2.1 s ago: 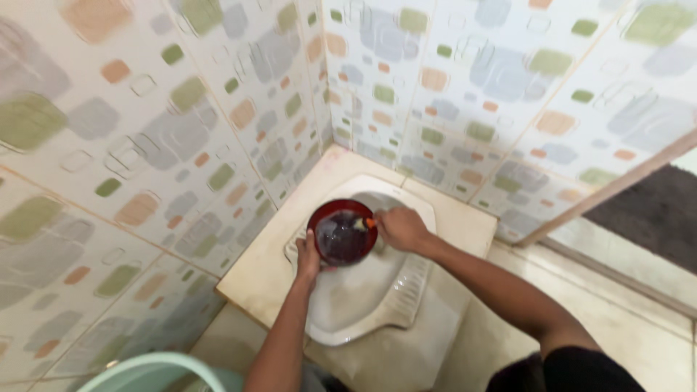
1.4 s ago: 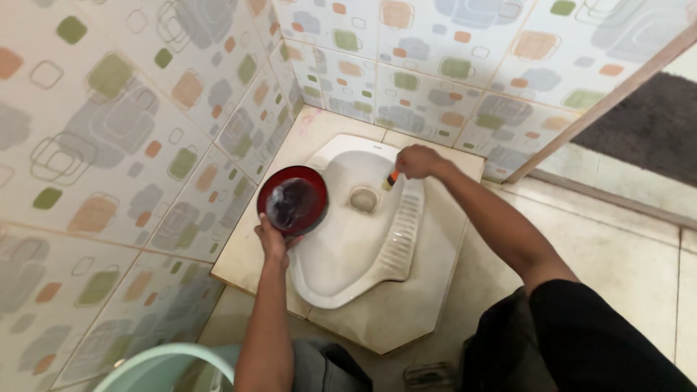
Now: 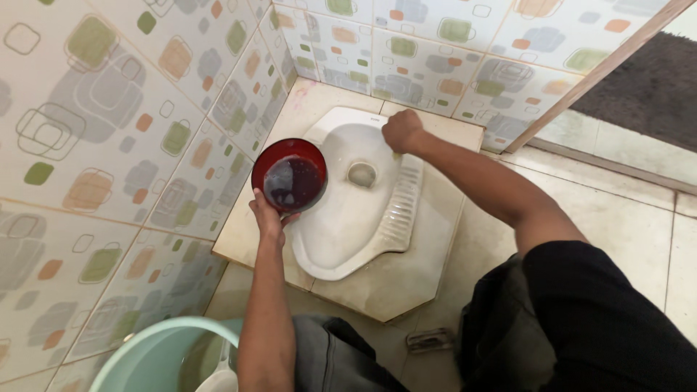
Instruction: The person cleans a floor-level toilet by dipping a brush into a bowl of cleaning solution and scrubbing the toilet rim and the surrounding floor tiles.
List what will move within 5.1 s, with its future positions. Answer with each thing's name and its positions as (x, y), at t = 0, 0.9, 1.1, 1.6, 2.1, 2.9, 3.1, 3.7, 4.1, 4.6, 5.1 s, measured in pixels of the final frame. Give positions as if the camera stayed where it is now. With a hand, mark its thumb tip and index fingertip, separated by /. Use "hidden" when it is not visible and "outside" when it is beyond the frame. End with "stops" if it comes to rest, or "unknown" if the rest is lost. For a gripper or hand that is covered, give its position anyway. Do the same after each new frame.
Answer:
dark red bowl: (290, 175) (249, 187) (247, 199) (364, 186) (349, 199) (314, 257) (310, 261) (309, 255) (309, 255) (308, 255) (303, 254)
small orange-handled brush: (397, 154) (385, 169) (398, 70) (417, 104) (374, 173) (321, 180) (326, 180) (314, 193) (314, 198) (311, 198) (309, 190)
left hand: (255, 189)/(267, 195) (200, 219)/(222, 223) (184, 238)/(194, 244) (327, 242)/(330, 248) (339, 241)/(346, 248) (305, 290)/(312, 297) (301, 298)/(307, 298) (303, 296)/(305, 299) (301, 294)/(309, 290) (299, 292)/(308, 288) (295, 292)/(304, 288)
right hand: (395, 144)/(397, 139) (399, 153)/(386, 160) (432, 42)/(408, 52) (433, 69)/(414, 86) (382, 157)/(373, 166) (327, 165)/(320, 170) (335, 172)/(327, 175) (322, 185)/(317, 187) (326, 191)/(321, 192) (320, 197)/(313, 199) (323, 189)/(311, 186)

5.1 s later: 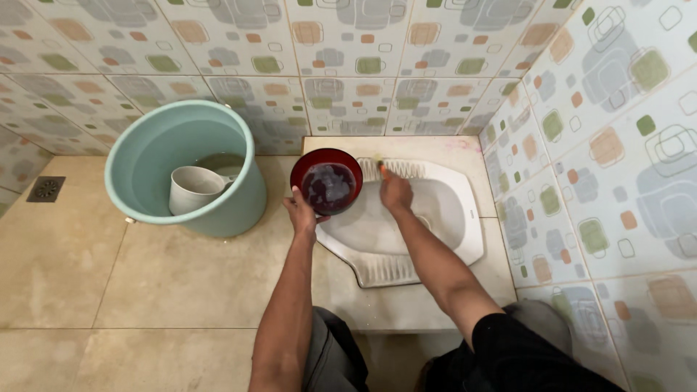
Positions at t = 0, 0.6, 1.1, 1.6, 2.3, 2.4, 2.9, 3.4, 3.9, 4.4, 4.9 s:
dark red bowl: (327, 182) (328, 183) (326, 184) (324, 185) (328, 189) (328, 190) (336, 192) (332, 190) (331, 188) (330, 191) (349, 197)
small orange-handled brush: (382, 169) (377, 164) (393, 162) (379, 167) (382, 176) (370, 182) (392, 187) (386, 190) (417, 180) (429, 182) (429, 170)
left hand: (294, 186)/(300, 195) (294, 186)/(299, 193) (292, 189)/(298, 197) (292, 190)/(297, 197) (295, 192)/(302, 201) (296, 192)/(303, 201) (305, 191)/(309, 200) (300, 191)/(306, 199) (300, 191)/(305, 199) (299, 193)/(303, 201) (317, 193)/(317, 201)
right hand: (388, 179)/(387, 170) (388, 169)/(377, 162) (399, 165)/(397, 166) (386, 174)/(379, 171) (391, 185)/(380, 175) (380, 186)/(373, 182) (399, 198)/(391, 188) (395, 202)/(387, 192) (422, 195)/(418, 184) (434, 196)/(431, 186) (444, 179)/(439, 172)

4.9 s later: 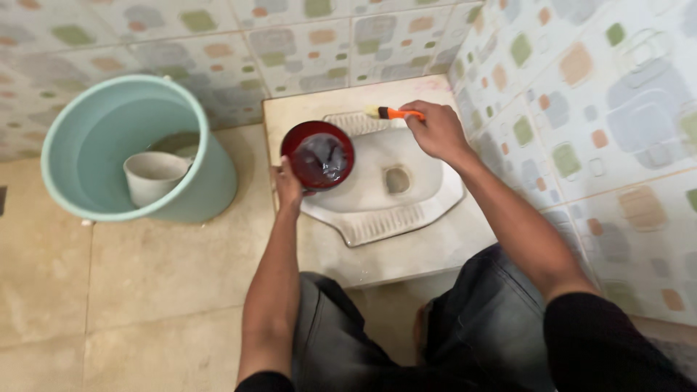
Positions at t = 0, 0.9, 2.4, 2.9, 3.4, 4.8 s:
dark red bowl: (318, 156) (342, 137) (349, 164) (353, 167) (360, 175) (356, 175)
small orange-handled brush: (396, 113) (401, 141) (389, 220) (385, 206) (392, 210) (413, 232)
left hand: (283, 157)/(285, 165) (303, 140)/(305, 153) (318, 148)/(319, 156) (322, 149)/(322, 156) (330, 155)/(330, 164) (327, 156)/(327, 168)
right hand: (413, 120)/(407, 114) (433, 154)/(416, 148) (396, 236)/(384, 220) (389, 219)/(390, 213) (401, 218)/(395, 211) (423, 242)/(421, 235)

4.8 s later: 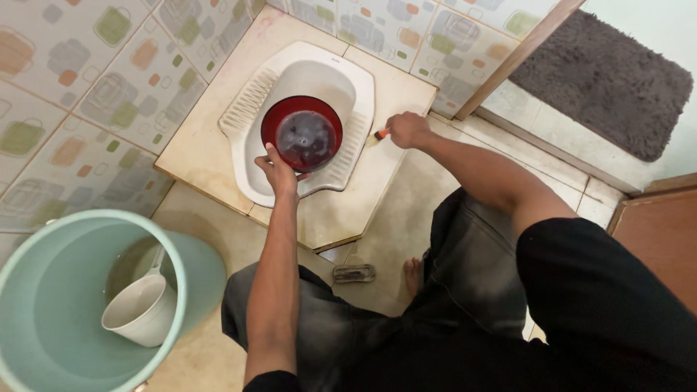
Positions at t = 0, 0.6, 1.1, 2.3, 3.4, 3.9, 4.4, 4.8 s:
dark red bowl: (302, 134) (291, 144) (235, 165) (239, 161) (341, 158) stops
small orange-handled brush: (381, 134) (374, 137) (256, 142) (301, 140) (406, 156) (403, 166) (402, 149) (397, 154)
left hand: (267, 143)/(276, 154) (256, 158)/(263, 166) (199, 187)/(210, 194) (207, 196)/(224, 198) (310, 161)/(310, 167) (308, 159)/(310, 164) (315, 158)/(320, 165) (310, 162)/(312, 165)
right hand: (396, 132)/(388, 130) (382, 129)/(384, 131) (273, 134)/(269, 130) (322, 124)/(315, 130) (420, 162)/(414, 156) (418, 172)/(405, 166) (411, 154)/(397, 150) (406, 160)/(397, 154)

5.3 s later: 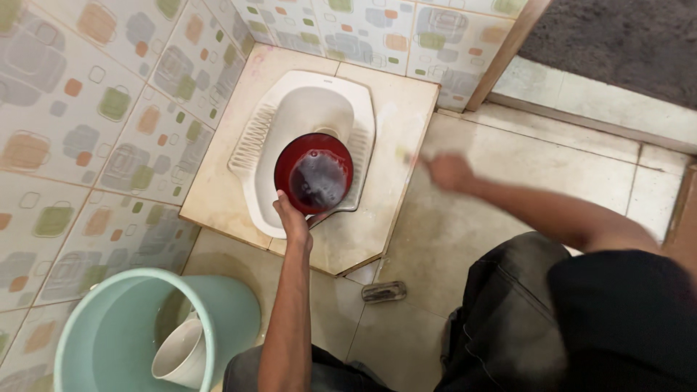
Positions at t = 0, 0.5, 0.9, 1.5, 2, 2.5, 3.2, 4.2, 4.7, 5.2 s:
dark red bowl: (314, 173) (311, 176) (317, 167) (316, 168) (298, 183) (308, 189) (316, 191) (316, 203) (253, 202) (230, 210)
small orange-handled brush: (418, 160) (431, 147) (414, 147) (393, 150) (374, 217) (373, 240) (388, 236) (321, 230) (332, 253) (320, 244)
left hand: (278, 192)/(289, 193) (276, 196)/(287, 196) (281, 186)/(291, 188) (277, 184)/(290, 187) (253, 194)/(262, 193) (265, 194)/(279, 199) (273, 198)/(286, 202) (274, 208)/(282, 214) (210, 220)/(226, 221) (190, 239)/(192, 242)
right hand: (435, 171)/(417, 156) (440, 157)/(436, 150) (428, 164)/(419, 153) (404, 157)/(396, 150) (385, 226)/(385, 222) (381, 251)/(378, 242) (396, 258)/(396, 245) (332, 231)/(327, 223) (345, 244)/(341, 244) (337, 248)/(324, 243)

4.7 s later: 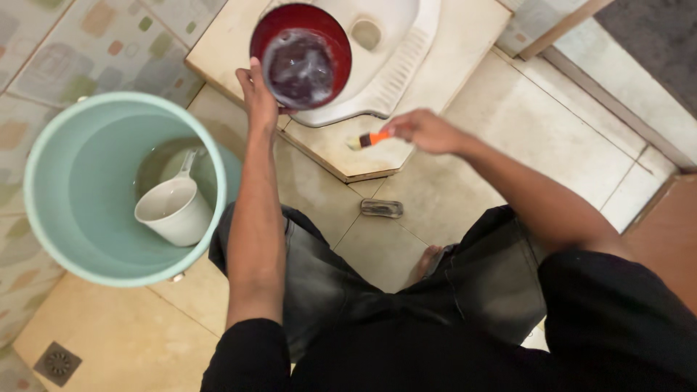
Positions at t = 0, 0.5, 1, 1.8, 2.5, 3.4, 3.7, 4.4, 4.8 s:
dark red bowl: (301, 57) (261, 63) (254, 84) (248, 79) (261, 68) outside outside (237, 26) (239, 29)
small orange-handled brush: (374, 138) (346, 134) (314, 114) (290, 136) (376, 122) outside outside (234, 28) (228, 40)
left hand: (251, 59)/(261, 71) (214, 80)/(207, 90) (208, 109)/(223, 111) (199, 108)/(216, 108) (209, 91)/(218, 95) outside/(109, 23) outside/(131, 8) outside/(191, 6) outside/(200, 10)
right hand: (393, 131)/(384, 131) (365, 142)/(350, 135) (336, 116)/(314, 114) (316, 132)/(295, 132) (392, 124)/(384, 119) outside outside (240, 43)/(243, 35) (235, 54)/(236, 41)

